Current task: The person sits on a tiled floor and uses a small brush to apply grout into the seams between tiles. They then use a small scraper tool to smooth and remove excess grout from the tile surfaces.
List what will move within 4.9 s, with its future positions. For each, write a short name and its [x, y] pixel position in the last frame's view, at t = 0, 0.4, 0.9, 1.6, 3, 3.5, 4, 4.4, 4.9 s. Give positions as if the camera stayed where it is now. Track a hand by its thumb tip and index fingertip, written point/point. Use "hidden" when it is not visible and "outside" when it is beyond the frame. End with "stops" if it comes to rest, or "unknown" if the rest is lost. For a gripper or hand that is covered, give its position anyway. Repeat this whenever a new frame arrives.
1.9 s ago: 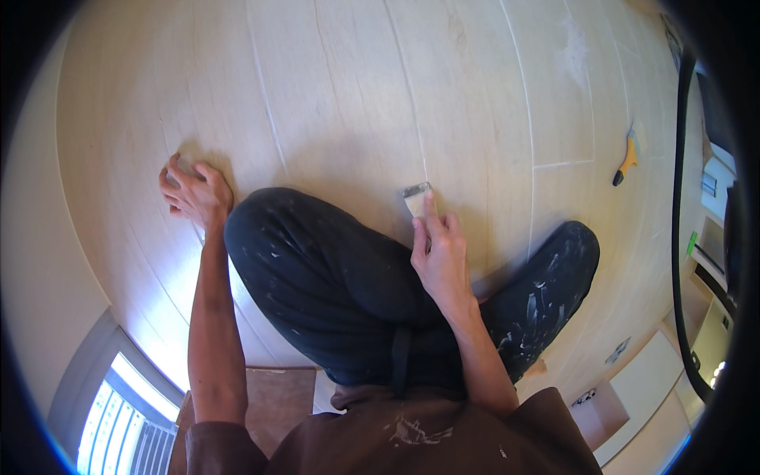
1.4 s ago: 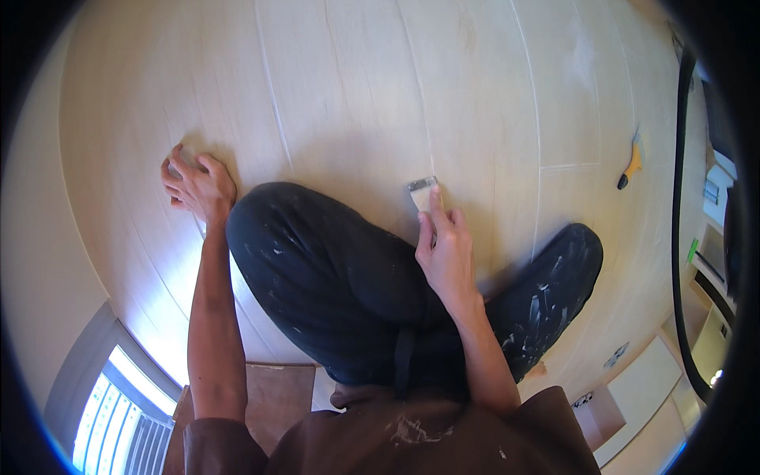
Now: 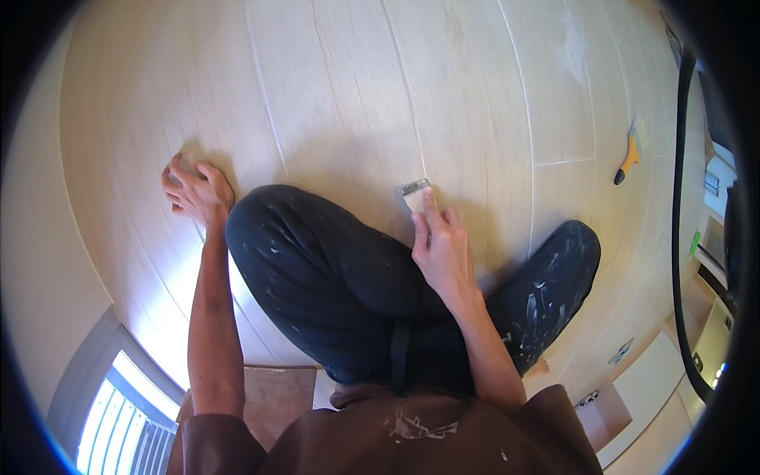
small scraper with cream handle: [419, 203] [420, 194] [433, 218] [418, 182] [416, 158] [410, 130] [405, 121] [398, 83] [404, 98]
right hand: [416, 213]/[425, 186] [415, 210]/[424, 183] [429, 228]/[434, 202] [419, 198]/[427, 166] [411, 147]/[421, 121] [410, 147]/[422, 123] [405, 124]/[417, 103] [400, 104]/[413, 84] [400, 95]/[410, 80]

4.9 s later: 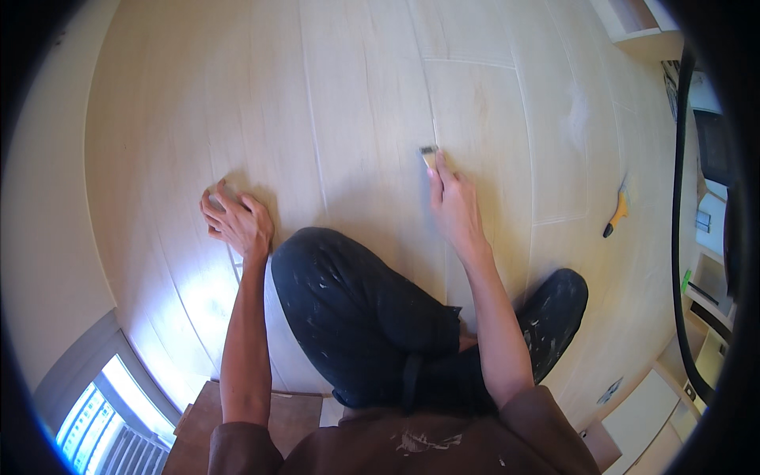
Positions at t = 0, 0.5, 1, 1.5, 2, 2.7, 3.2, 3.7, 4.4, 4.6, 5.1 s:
small scraper with cream handle: [431, 163] [424, 128] [417, 72] [423, 96] [423, 86] [422, 76] [420, 80] [430, 76] [442, 270] [439, 272] [440, 254]
right hand: [429, 161]/[437, 146] [423, 128]/[433, 113] [417, 88]/[425, 79] [421, 91]/[428, 83] [422, 89]/[426, 80] [422, 79]/[426, 75] [421, 78]/[426, 69] [427, 73]/[429, 64] [442, 287]/[449, 262] [437, 288]/[442, 263] [438, 270]/[444, 243]

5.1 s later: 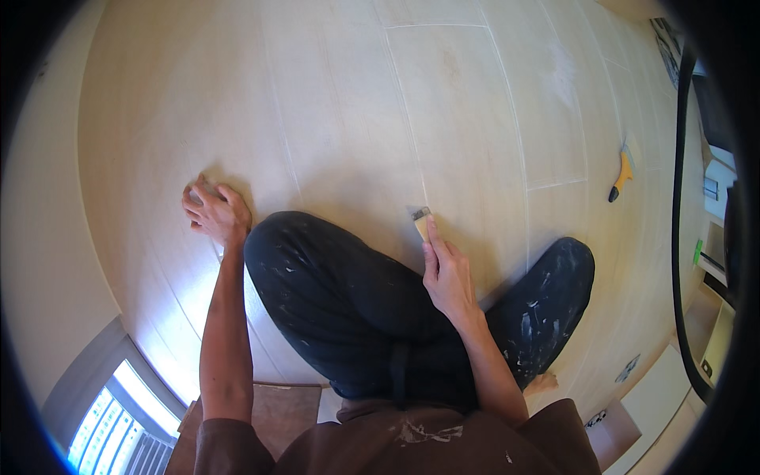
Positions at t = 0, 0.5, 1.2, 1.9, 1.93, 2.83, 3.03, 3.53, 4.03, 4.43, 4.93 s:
small scraper with cream handle: [425, 228] [419, 204] [406, 148] [389, 90] [386, 77] [446, 122] [455, 226] [447, 244] [439, 183] [434, 161] [415, 119]
right hand: [425, 246]/[429, 217] [424, 221]/[429, 192] [412, 165]/[418, 145] [404, 110]/[411, 96] [399, 96]/[407, 83] [449, 143]/[454, 111] [455, 240]/[456, 209] [444, 265]/[442, 234] [436, 209]/[429, 178] [433, 179]/[426, 150] [427, 134]/[424, 114]

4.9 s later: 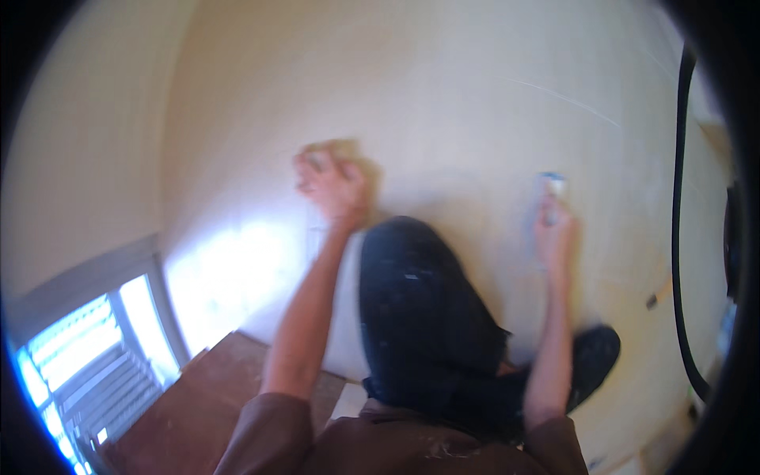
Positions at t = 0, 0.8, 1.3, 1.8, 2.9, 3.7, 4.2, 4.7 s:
small scraper with cream handle: [553, 190] [563, 153] [565, 127] [642, 262] [624, 337] stops
paintbrush with yellow and black handle: [663, 291] [663, 291] [663, 291] [663, 291] [671, 306] [566, 225] [529, 263] hidden
left hand: [342, 164]/[325, 147] [342, 167]/[325, 146] [339, 167]/[323, 147] [336, 166]/[320, 147] [335, 161]/[317, 144] [341, 162]/[323, 143] [344, 163]/[325, 145] [363, 150]/[351, 137]
right hand: [543, 198]/[546, 179] [547, 164]/[548, 145] [548, 137]/[545, 118] [629, 262]/[637, 252] [678, 328]/[679, 325] [570, 237]/[572, 228] [548, 259]/[548, 255] [432, 103]/[425, 100]

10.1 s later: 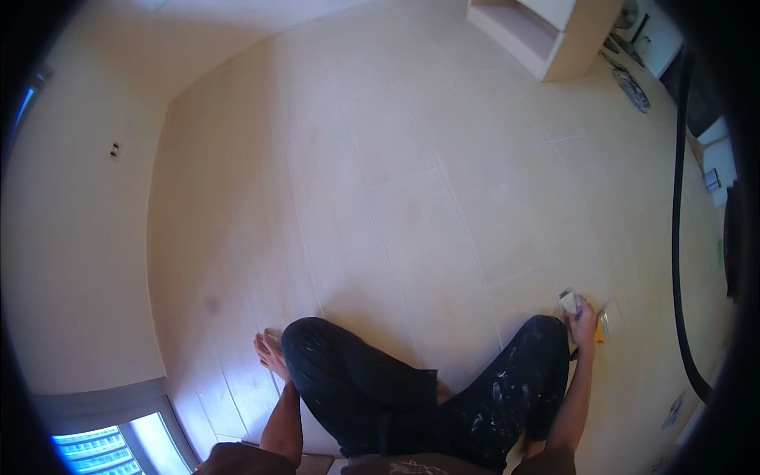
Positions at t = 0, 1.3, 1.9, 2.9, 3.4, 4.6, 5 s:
small scraper with cream handle: [570, 306] [383, 232] [374, 221] [375, 223] [373, 231] [372, 217] [372, 214]
left hand: [283, 339]/[264, 329] [296, 347]/[274, 335] [287, 272]/[282, 263] [375, 213]/[377, 231] [371, 219]/[374, 234] [370, 206]/[369, 226] [370, 204]/[369, 224]
right hand: [572, 312]/[578, 296] [380, 241]/[385, 226] [373, 228]/[379, 217] [384, 239]/[383, 216] [380, 243]/[378, 219] [376, 220]/[376, 205] [374, 219]/[376, 203]

